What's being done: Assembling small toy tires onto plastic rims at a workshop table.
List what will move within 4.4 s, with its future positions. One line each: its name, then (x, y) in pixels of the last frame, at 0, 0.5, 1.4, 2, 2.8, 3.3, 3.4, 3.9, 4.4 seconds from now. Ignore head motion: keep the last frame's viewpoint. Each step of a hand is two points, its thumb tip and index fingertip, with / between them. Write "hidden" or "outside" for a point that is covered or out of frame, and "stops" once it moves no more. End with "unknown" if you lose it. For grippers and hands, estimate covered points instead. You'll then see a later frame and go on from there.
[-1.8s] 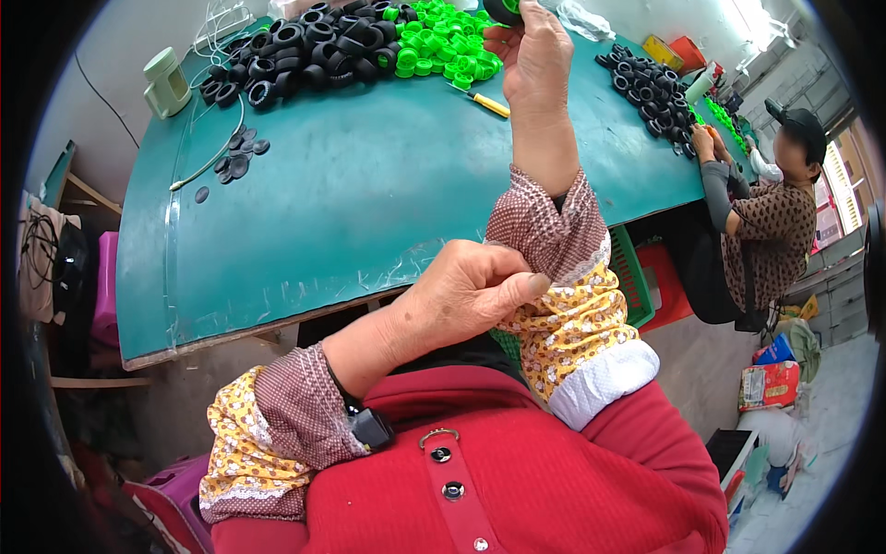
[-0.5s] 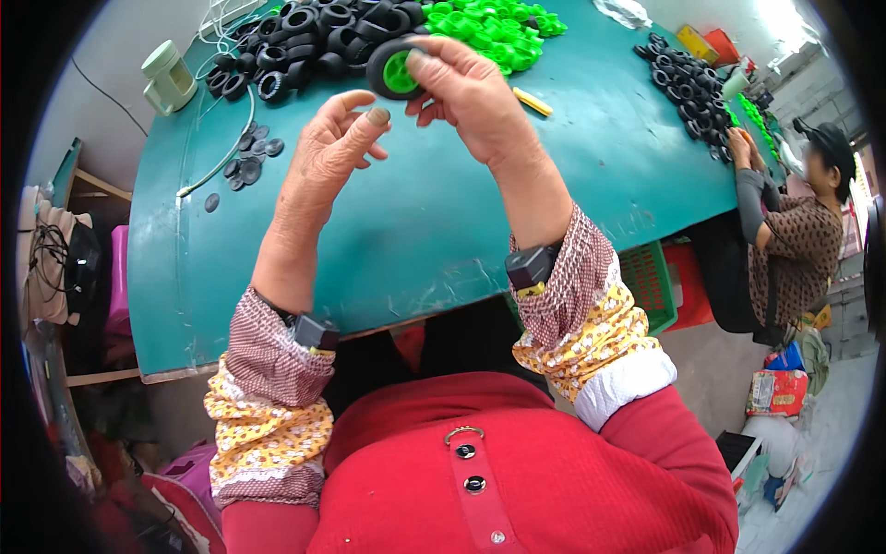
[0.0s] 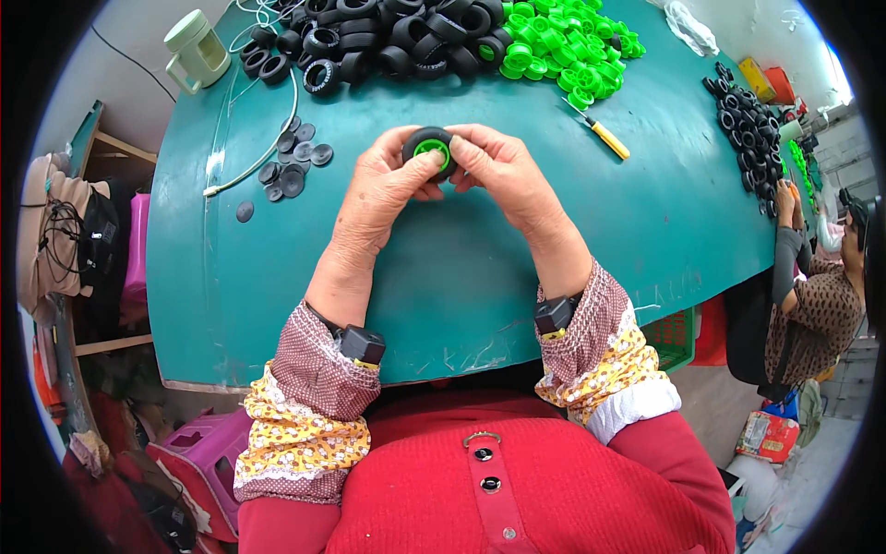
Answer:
left hand: (437, 152)/(437, 143) (429, 158)/(442, 147) (454, 161)/(452, 149) (434, 150)/(435, 134) (428, 151)/(428, 138) (426, 150)/(430, 146) (423, 147)/(433, 152) (431, 148)/(447, 149) (401, 128)/(409, 129)
right hand: (452, 142)/(435, 140) (417, 201)/(420, 139) (430, 198)/(430, 143) (448, 165)/(439, 145) (443, 163)/(436, 135) (437, 164)/(438, 138) (432, 172)/(439, 135) (425, 196)/(434, 138) (434, 192)/(450, 137)

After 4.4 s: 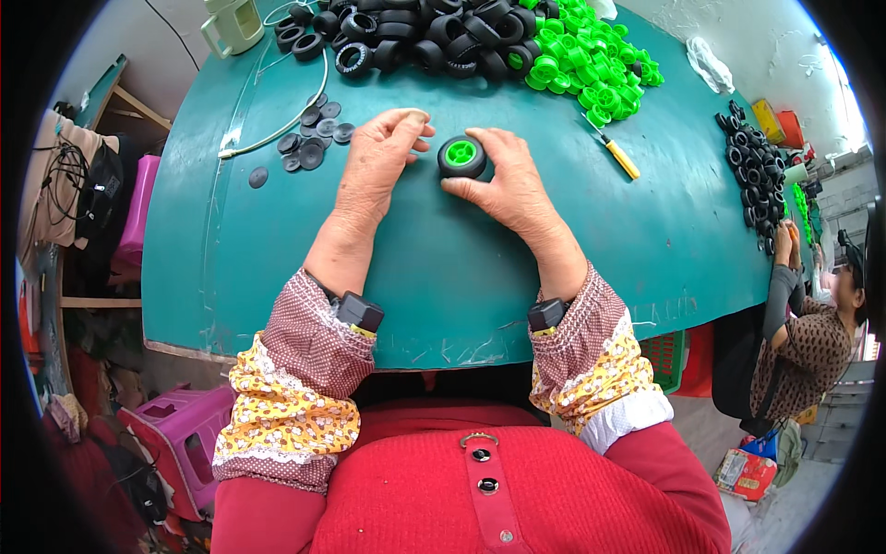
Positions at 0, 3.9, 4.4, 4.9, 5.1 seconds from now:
black toy wheel with green rim: (461, 157) (471, 171) (471, 171) (478, 163) (476, 155)
left hand: (427, 118)/(433, 121) (464, 195)/(460, 146) (452, 210)/(451, 155) (482, 188)/(471, 137) (488, 184)/(476, 133)

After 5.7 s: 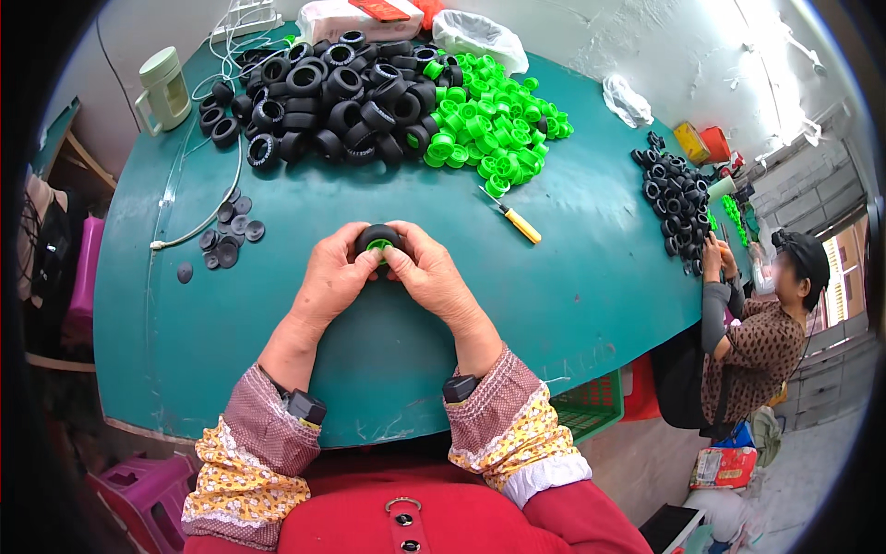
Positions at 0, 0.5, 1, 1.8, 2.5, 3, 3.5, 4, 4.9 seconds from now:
left hand: (382, 251)/(383, 236) (373, 243)/(376, 215) (404, 270)/(382, 218) (387, 254)/(383, 242) (384, 248)/(386, 242) (393, 253)/(390, 246) (385, 246)/(392, 246) (363, 223)/(383, 245) (378, 253)/(385, 238)
right hand: (388, 248)/(385, 231) (387, 242)/(384, 219) (403, 237)/(385, 222) (397, 231)/(384, 227) (405, 229)/(390, 226) (399, 234)/(387, 229) (361, 291)/(374, 227) (356, 294)/(365, 240) (358, 282)/(394, 200)

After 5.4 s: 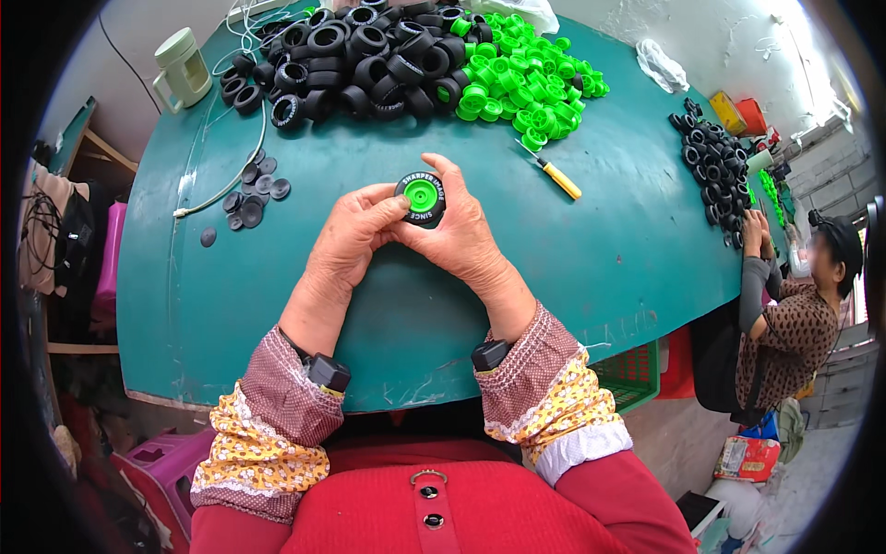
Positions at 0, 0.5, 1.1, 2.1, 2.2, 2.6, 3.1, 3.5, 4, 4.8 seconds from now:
black toy wheel with green rim: (421, 198) (419, 205) (404, 193) (401, 195) (398, 195) (400, 198) (400, 207) (415, 225) (432, 204) (415, 226)
yellow-handled screwdriver: (552, 172) (552, 172) (552, 172) (491, 197) (485, 199) (469, 196) (483, 217) stops
left hand: (404, 196)/(418, 192) (399, 194)/(412, 184) (386, 188)/(403, 179) (407, 193)/(412, 180) (408, 193)/(412, 181) (410, 195)/(415, 189) (409, 199)/(417, 196) (423, 211)/(436, 202) (415, 206)/(432, 203) (431, 214)/(440, 206)
right hand: (396, 221)/(428, 170) (394, 223)/(418, 177) (395, 226)/(415, 168) (491, 199)/(504, 188) (486, 198)/(499, 187) (462, 199)/(467, 195) (424, 230)/(443, 166) (397, 256)/(410, 180) (407, 227)/(436, 180) (401, 247)/(413, 196)

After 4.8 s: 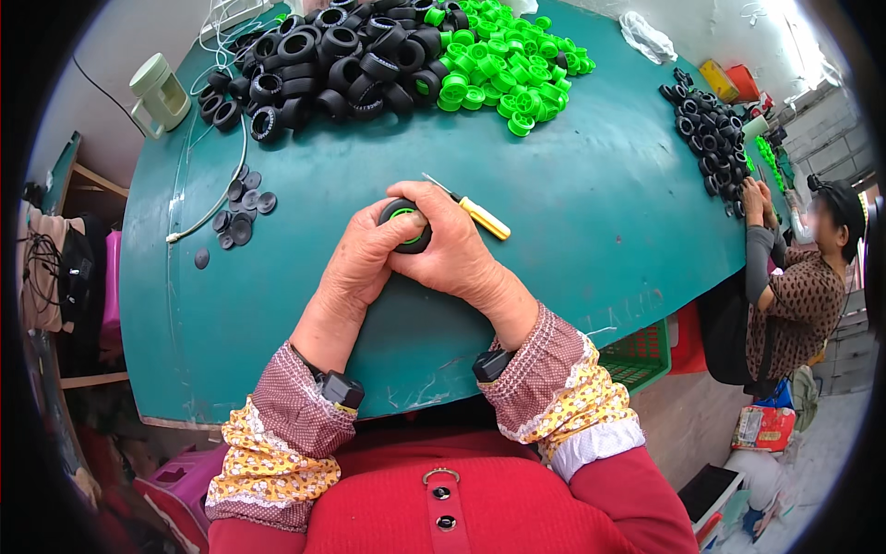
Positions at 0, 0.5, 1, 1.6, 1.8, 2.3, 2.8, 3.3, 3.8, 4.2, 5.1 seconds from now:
black toy wheel with green rim: (404, 226) (417, 212) (411, 215) (543, 237) (656, 322) hidden hidden hidden hidden hidden hidden
green plastic rim: (521, 125) (521, 125) (521, 125) (521, 125) (521, 125) (521, 125) (521, 125) (523, 130) (426, 176) (413, 196) (410, 171)
left hand: (419, 213)/(428, 203) (396, 196)/(415, 194) (387, 194)/(409, 200) (343, 174)/(361, 179) (332, 166)/(346, 168) (328, 168)/(340, 170) (367, 190)/(376, 195) (377, 201)/(386, 204) (366, 183)/(361, 175) (372, 91)/(360, 64) (359, 213)/(360, 187)
right hand: (393, 249)/(399, 196) (389, 235)/(413, 183) (390, 238)/(410, 194) (510, 253)/(547, 207) (628, 327)/(662, 302) (641, 384)/(652, 372) (563, 205)/(568, 193) (511, 135)/(532, 132) (419, 193)/(430, 167) (403, 212)/(418, 188) (406, 182)/(405, 164)

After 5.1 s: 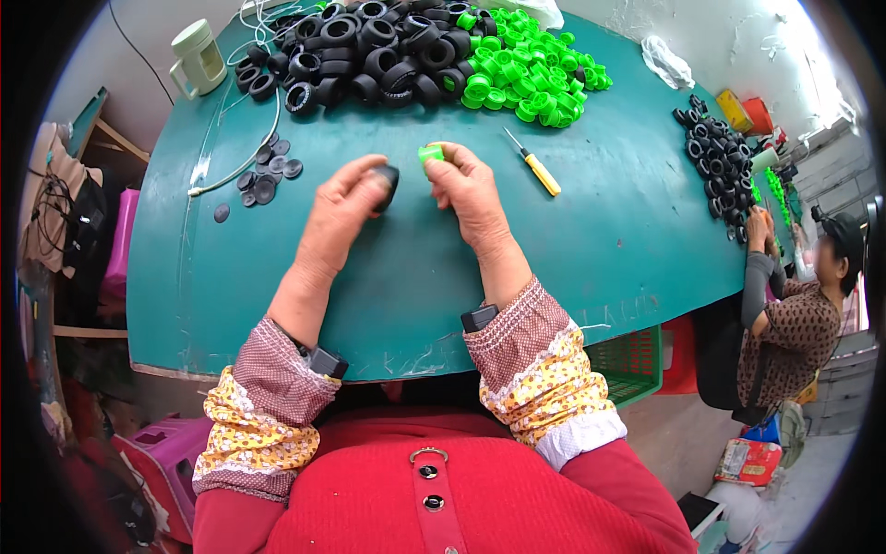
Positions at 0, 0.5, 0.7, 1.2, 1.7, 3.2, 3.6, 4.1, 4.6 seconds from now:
green plastic rim: (432, 155) (393, 179) (386, 182) (424, 216) (416, 213) (426, 207) (389, 191) (411, 209) (402, 206)
black rubber toy tire: (382, 187) (379, 187) (383, 201) (416, 208) (404, 206) (418, 204) (390, 189) (409, 201) (401, 201)
left hand: (380, 187)/(383, 166) (356, 167)/(383, 163) (364, 170)/(392, 169) (421, 207)/(421, 178) (418, 206)/(418, 182) (423, 223)/(428, 180) (375, 181)/(396, 174) (412, 204)/(414, 178) (402, 200)/(404, 179)
right hand: (426, 165)/(427, 150) (387, 186)/(398, 160) (382, 192)/(396, 158) (431, 142)/(417, 140) (433, 143)/(411, 151) (459, 135)/(418, 148) (406, 199)/(403, 188) (417, 201)/(413, 182) (408, 197)/(407, 182)

